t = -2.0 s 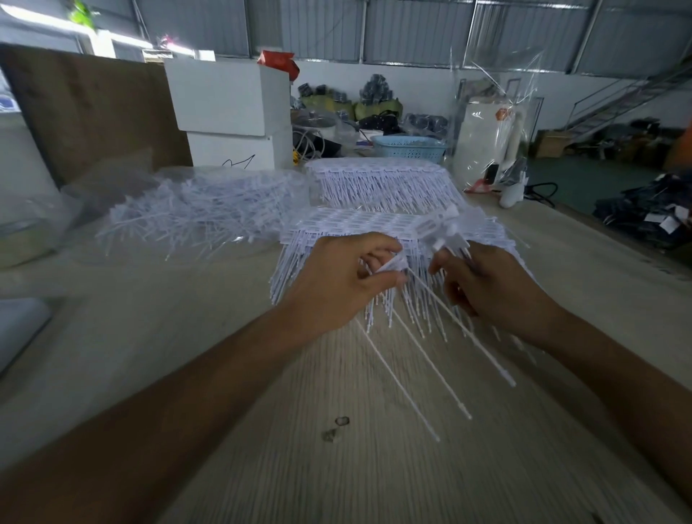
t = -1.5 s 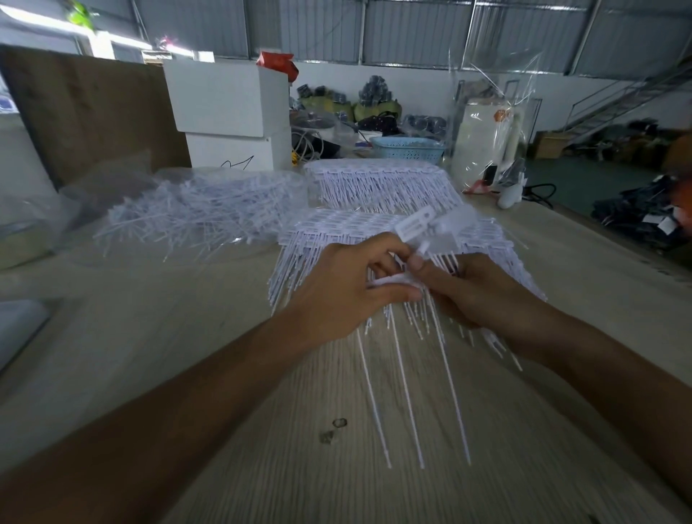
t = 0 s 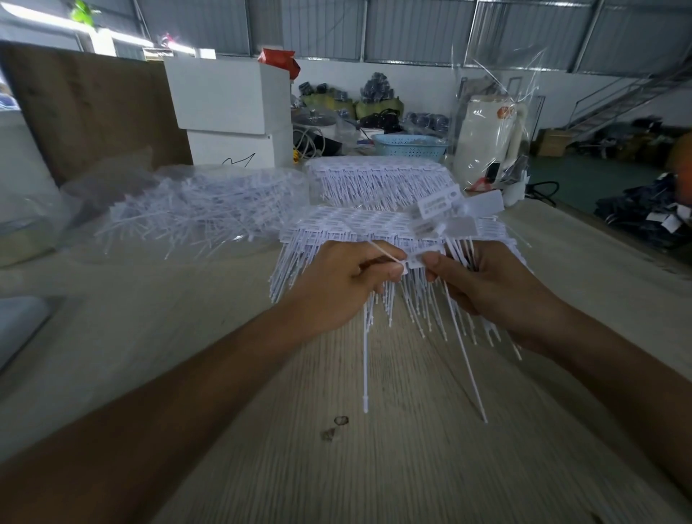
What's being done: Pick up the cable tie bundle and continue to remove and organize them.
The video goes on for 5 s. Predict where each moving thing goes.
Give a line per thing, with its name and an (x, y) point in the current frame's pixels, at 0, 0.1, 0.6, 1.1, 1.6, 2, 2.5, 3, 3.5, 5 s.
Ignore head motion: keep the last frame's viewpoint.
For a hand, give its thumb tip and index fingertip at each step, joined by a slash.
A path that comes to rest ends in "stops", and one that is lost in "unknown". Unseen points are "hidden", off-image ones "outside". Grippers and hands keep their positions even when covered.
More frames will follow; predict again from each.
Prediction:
bundle of white cable ties: (443, 240) (444, 241) (445, 236) (419, 267) (435, 246) (444, 244) (449, 236) (454, 236) (451, 237) (432, 246)
left hand: (394, 261)/(404, 260) (391, 263)/(402, 277) (397, 268)/(401, 255) (393, 294)/(406, 271) (398, 289)/(405, 282) (403, 271)/(412, 248) (403, 271)/(409, 244) (390, 260)/(401, 253) (384, 255)/(390, 279) (404, 261)/(398, 253)
right hand: (427, 253)/(431, 282) (425, 256)/(440, 285) (429, 243)/(441, 285) (422, 267)/(441, 298) (433, 254)/(446, 280) (433, 247)/(426, 278) (427, 246)/(445, 273) (428, 253)/(436, 281) (428, 257)/(453, 284) (416, 254)/(429, 298)

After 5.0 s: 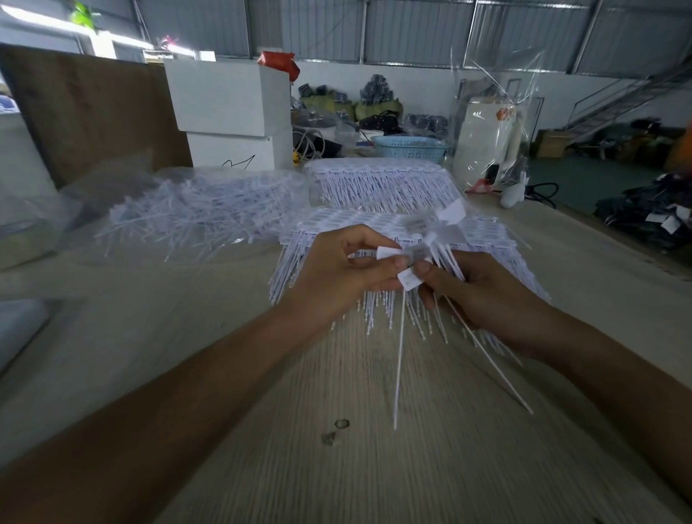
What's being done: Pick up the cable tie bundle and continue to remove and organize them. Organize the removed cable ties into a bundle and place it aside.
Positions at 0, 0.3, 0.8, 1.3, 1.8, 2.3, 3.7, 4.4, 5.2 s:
bundle of white cable ties: (432, 248) (440, 244) (425, 247) (396, 245) (369, 246) (365, 243) hidden hidden hidden
clear plastic bag of cable ties: (200, 213) (200, 213) (200, 213) (200, 213) (200, 213) (200, 213) (198, 195) (212, 200) (188, 202)
left hand: (404, 264)/(398, 255) (416, 281)/(412, 251) (390, 244)/(386, 234) (425, 233)/(414, 221) (363, 210)/(366, 213) (355, 196)/(365, 190) (189, 107)/(196, 114) (189, 178)/(198, 153) (223, 260)/(239, 262)
right hand: (417, 257)/(429, 301) (422, 249)/(435, 288) (413, 265)/(417, 303) (398, 285)/(392, 277) (399, 279)/(401, 306) (413, 272)/(400, 291) (222, 203)/(248, 182) (259, 251)/(240, 238) (247, 221)/(252, 219)

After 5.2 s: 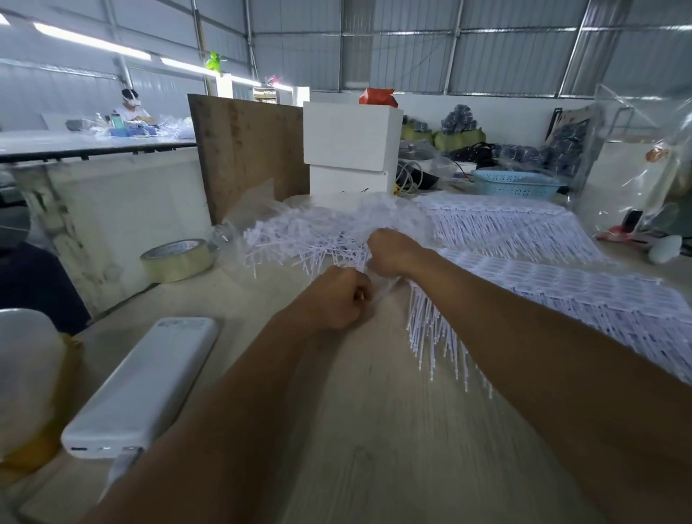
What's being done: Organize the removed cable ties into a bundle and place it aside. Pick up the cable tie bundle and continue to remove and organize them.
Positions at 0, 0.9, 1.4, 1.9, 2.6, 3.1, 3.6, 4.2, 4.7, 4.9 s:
strip of white cable ties: hidden hidden hidden hidden (573, 294) (585, 254) (641, 242) (521, 335) (472, 347) (476, 349)
left hand: (354, 298)/(367, 301) (395, 286)/(398, 292) (445, 296)/(417, 305) (416, 290)/(411, 280) (415, 285)/(410, 277) (425, 288)/(424, 256) (523, 260)/(529, 237) (430, 325)/(456, 309) (637, 365)/(627, 339) (634, 360)/(623, 350)
right hand: (372, 258)/(376, 256) (441, 293)/(428, 289) (643, 336)/(628, 322) (691, 341)/outside outside outside outside (678, 345)/(671, 351) (647, 343)/(652, 356) (652, 340)/(655, 357)

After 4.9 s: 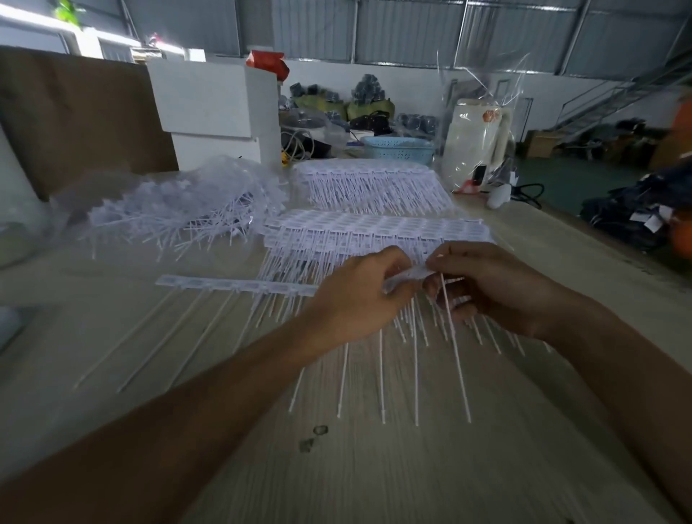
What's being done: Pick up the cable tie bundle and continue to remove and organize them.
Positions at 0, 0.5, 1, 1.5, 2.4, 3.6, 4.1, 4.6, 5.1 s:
strip of white cable ties: (297, 291) (282, 237) (292, 289) (290, 290) (286, 292) (286, 269) (281, 279) (281, 288) (283, 296)
left hand: (416, 278)/(413, 272) (395, 257)/(417, 227) (397, 269)/(397, 264) (390, 258)/(396, 271) (418, 276)/(399, 246) (389, 272)/(391, 254) (387, 265)/(390, 260) (390, 259)/(397, 261) (397, 270)/(398, 269)
right hand: (424, 260)/(426, 272) (440, 240)/(438, 250) (425, 260)/(422, 270) (427, 249)/(424, 259) (403, 262)/(408, 291) (412, 256)/(411, 292) (414, 254)/(404, 265) (413, 257)/(401, 260) (415, 256)/(407, 260)

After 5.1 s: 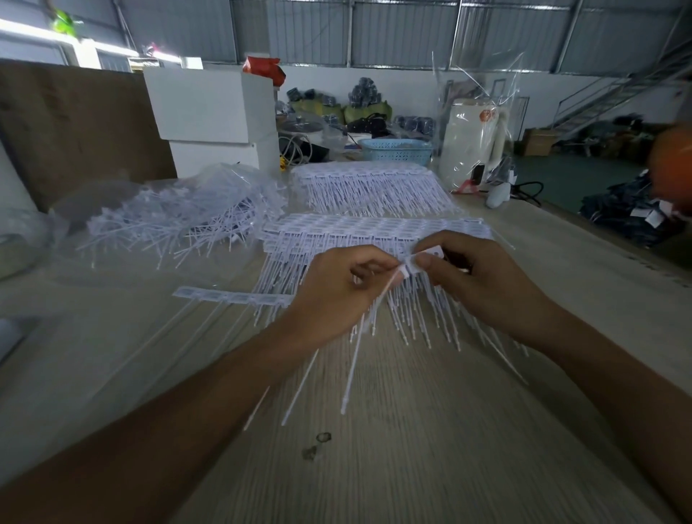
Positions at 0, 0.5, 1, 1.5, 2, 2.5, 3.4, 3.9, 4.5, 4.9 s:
strip of white cable ties: (284, 301) (285, 295) (292, 288) (293, 291) (280, 289) (274, 293) (279, 295) (282, 292) (374, 269) (377, 273)
small bunch of white cable ties: hidden hidden (489, 211) (424, 260) (422, 251) (420, 248) (431, 237) (429, 246) (424, 242) (419, 243)
left hand: (399, 272)/(401, 271) (399, 280)/(399, 265) (410, 294)/(412, 273) (410, 290)/(404, 263) (386, 274)/(389, 263) (395, 261)/(392, 272) (392, 276)/(393, 265) (398, 288)/(394, 273) (382, 281)/(390, 257) (383, 274)/(379, 276)
right hand: (417, 258)/(409, 262) (418, 259)/(417, 274) (478, 215)/(472, 245) (394, 265)/(422, 291) (408, 257)/(415, 292) (408, 259)/(416, 289) (422, 248)/(435, 271) (421, 254)/(412, 275) (417, 252)/(413, 282) (414, 255)/(412, 284)

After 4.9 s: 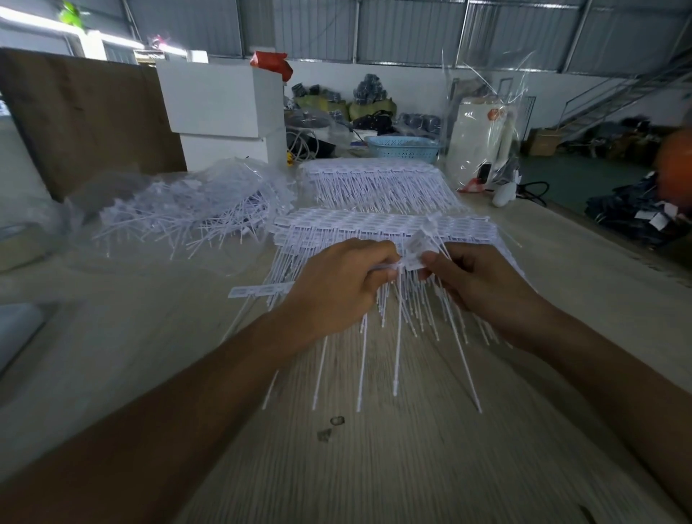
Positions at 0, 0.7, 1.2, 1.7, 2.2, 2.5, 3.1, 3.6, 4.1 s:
strip of white cable ties: (387, 267) (386, 268) (387, 265) (387, 284) (393, 271) (389, 264) (395, 263) (401, 257) (388, 260)
small bunch of white cable ties: (429, 238) (428, 233) (436, 235) (496, 202) (434, 239) (432, 232) (436, 229) (449, 223) (457, 220)
left hand: (393, 268)/(390, 269) (385, 260)/(389, 273) (402, 272)/(404, 257) (407, 289)/(411, 271) (419, 279)/(402, 264) (417, 271)/(405, 259) (393, 263)/(395, 259) (399, 257)/(403, 252) (399, 267)/(400, 253)
right hand: (425, 250)/(422, 278) (414, 259)/(428, 280) (426, 241)/(437, 270) (473, 213)/(461, 237) (412, 243)/(436, 290) (417, 241)/(433, 284) (425, 243)/(427, 283) (435, 237)/(426, 270) (432, 238)/(450, 270)

